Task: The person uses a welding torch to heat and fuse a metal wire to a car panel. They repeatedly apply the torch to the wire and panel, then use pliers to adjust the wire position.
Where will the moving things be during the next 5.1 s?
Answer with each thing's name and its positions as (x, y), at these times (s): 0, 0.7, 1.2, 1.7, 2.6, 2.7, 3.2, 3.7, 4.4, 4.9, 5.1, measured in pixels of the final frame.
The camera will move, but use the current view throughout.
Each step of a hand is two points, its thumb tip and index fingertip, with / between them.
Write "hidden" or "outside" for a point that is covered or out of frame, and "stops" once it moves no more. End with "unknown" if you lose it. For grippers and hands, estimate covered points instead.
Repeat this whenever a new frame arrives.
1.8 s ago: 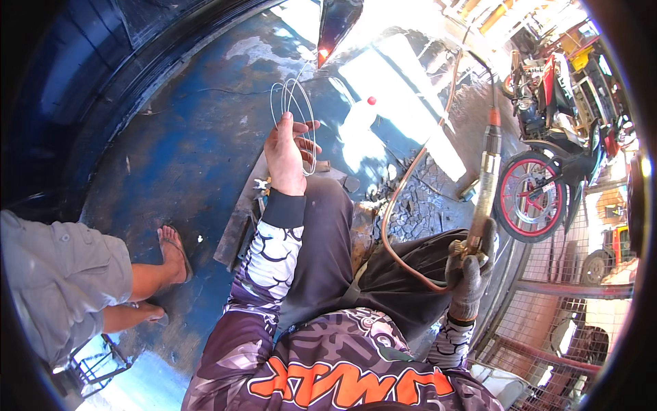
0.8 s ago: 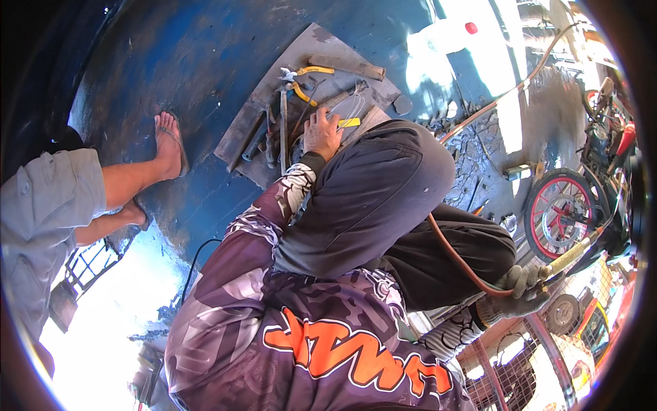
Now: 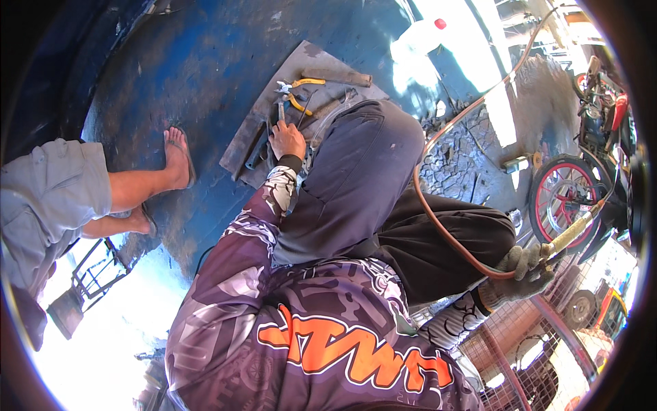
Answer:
bent screwdriver with amber handle: (274, 134) outside outside outside outside outside outside outside outside outside outside
left hand: (298, 133)/(291, 131) (310, 17)/(302, 4) outside outside outside outside outside outside outside outside outside

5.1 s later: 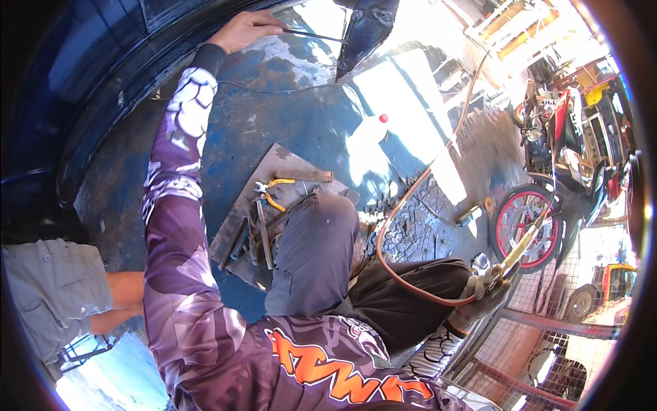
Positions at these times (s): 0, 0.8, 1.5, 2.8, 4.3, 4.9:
bent screwdriver with amber handle: (287, 31) (289, 86) (282, 195) (295, 67) (301, 30) (259, 107)
left hand: (278, 32)/(282, 29) (287, 99)/(281, 89) (283, 200)/(279, 197) (279, 83)/(293, 65) (290, 32)/(298, 27) (251, 129)/(249, 115)

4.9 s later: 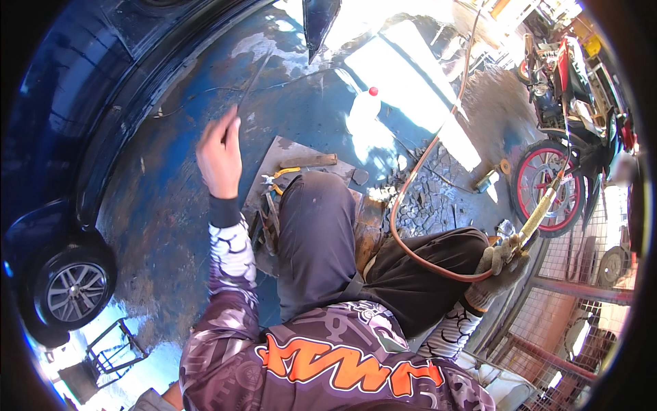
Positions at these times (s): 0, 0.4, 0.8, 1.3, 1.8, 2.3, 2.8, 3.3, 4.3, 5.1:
bent screwdriver with amber handle: (240, 105) (255, 183) (241, 71) (319, 111) (326, 101) (331, 93) (222, 70) (273, 23) (290, 113) (255, 159)
left hand: (236, 127)/(233, 115) (254, 189)/(251, 178) (240, 84)/(242, 67) (311, 80)/(306, 62) (313, 67)/(309, 52) (317, 64)/(308, 51) (244, 49)/(257, 38) (266, 29)/(278, 22) (295, 78)/(288, 60) (257, 132)/(251, 113)
right hand: (529, 258)/(517, 235) (527, 256)/(513, 233) (527, 256)/(514, 230) (524, 254)/(525, 224) (526, 255)/(525, 226) (524, 255)/(528, 226) (524, 254)/(525, 225) (529, 255)/(519, 229) (526, 257)/(520, 231) (535, 259)/(523, 238)

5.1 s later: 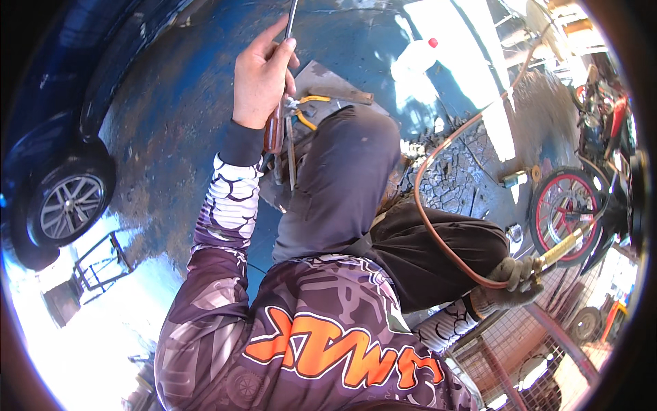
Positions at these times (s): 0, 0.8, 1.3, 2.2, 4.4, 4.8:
brass gas welding torch with hose: (567, 244) (574, 225) (570, 235) (573, 234) (571, 241) (563, 237)
bent screwdriver with amber handle: (281, 77) (357, 60) (388, 51) (396, 55) (341, 20) (334, 43)
left hand: (291, 46)/(289, 24) (364, 7)/outside outside outside (351, 1)/outside (291, 5)/outside
right hand: (541, 288)/(540, 261) (543, 276)/(542, 247) (539, 278)/(537, 254) (538, 279)/(536, 256) (541, 285)/(540, 258) (544, 274)/(543, 250)

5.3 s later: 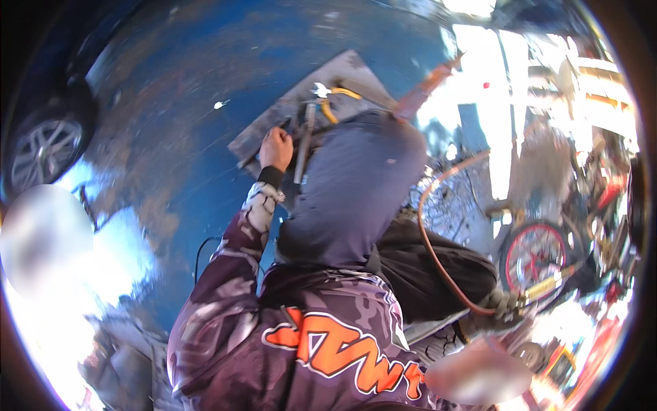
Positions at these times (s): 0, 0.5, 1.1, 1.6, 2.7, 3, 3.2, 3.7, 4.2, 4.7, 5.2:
brass gas welding torch with hose: (544, 287) (548, 285) (559, 277) (590, 214) (598, 171) (595, 164) stops
coil of silver filler wire: hidden (354, 138) (342, 108) (300, 21) (470, 46) stops
left hand: (284, 133)/(281, 133) (347, 131)/(334, 122) (332, 101)/(327, 92) (306, 36)/(340, 2) (474, 20)/(480, 53) stops
right hand: (527, 311)/(527, 296) (518, 327)/(521, 301) (516, 318)/(523, 290) (519, 323)/(555, 269) (561, 271)/(592, 225) (564, 271)/(591, 227) (566, 270)/(592, 226) (568, 270)/(594, 226) (569, 270)/(595, 223) (571, 269)/(596, 224) (568, 272)/(591, 227)

